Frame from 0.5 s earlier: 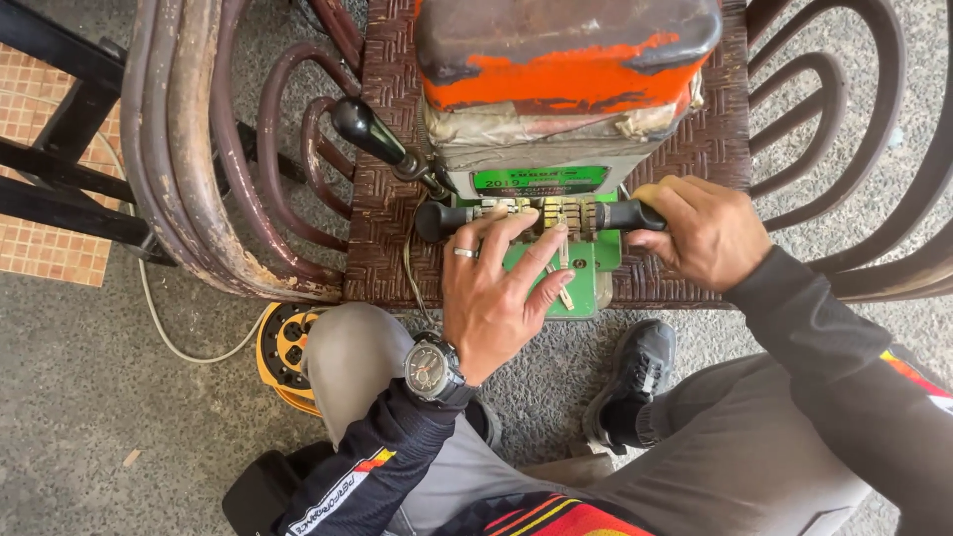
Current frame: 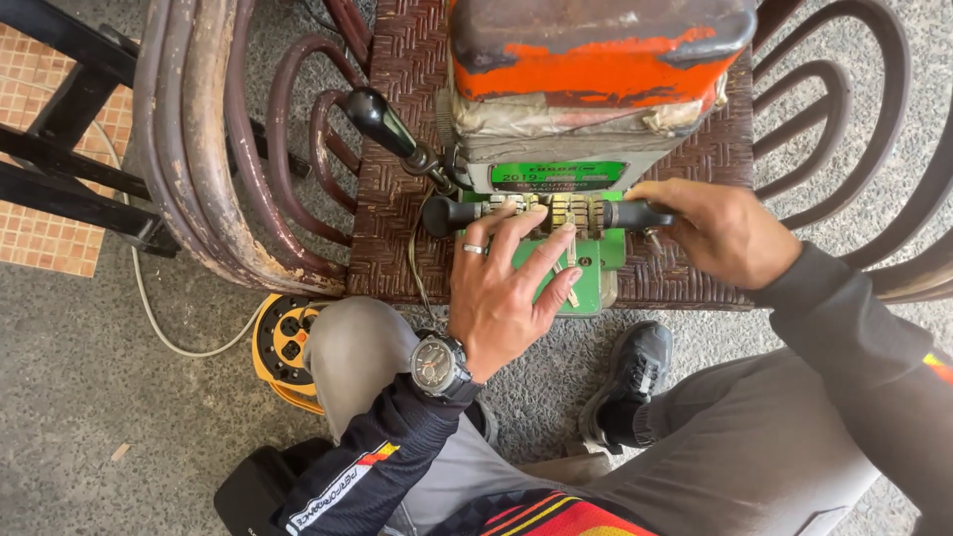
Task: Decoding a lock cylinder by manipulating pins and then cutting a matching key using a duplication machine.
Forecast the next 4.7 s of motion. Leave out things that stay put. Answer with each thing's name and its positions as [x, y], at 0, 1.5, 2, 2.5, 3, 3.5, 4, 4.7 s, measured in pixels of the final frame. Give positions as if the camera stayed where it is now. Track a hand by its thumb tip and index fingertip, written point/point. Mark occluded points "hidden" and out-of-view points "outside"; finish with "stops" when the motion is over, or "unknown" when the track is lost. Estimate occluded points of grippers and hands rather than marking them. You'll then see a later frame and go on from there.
small silver key: [570, 293] [570, 293] [570, 293] [570, 293] [562, 287] [504, 267] [474, 239] [481, 231]
black clamp knob: [441, 216] [441, 216] [441, 216] [441, 216] [441, 216] [441, 216] [421, 204] [436, 209]
left hand: [576, 268]/[568, 230] [590, 273]/[580, 236] [583, 270]/[569, 235] [548, 285]/[550, 259] [560, 321]/[562, 287] [509, 301]/[523, 290] [415, 212]/[403, 176] [422, 211]/[430, 193]
right hand: [658, 236]/[625, 213] [669, 232]/[686, 238] [671, 228]/[691, 225] [664, 215]/[678, 202] [662, 234]/[668, 219] [520, 280]/[522, 264] [486, 241]/[484, 234] [477, 256]/[484, 219]

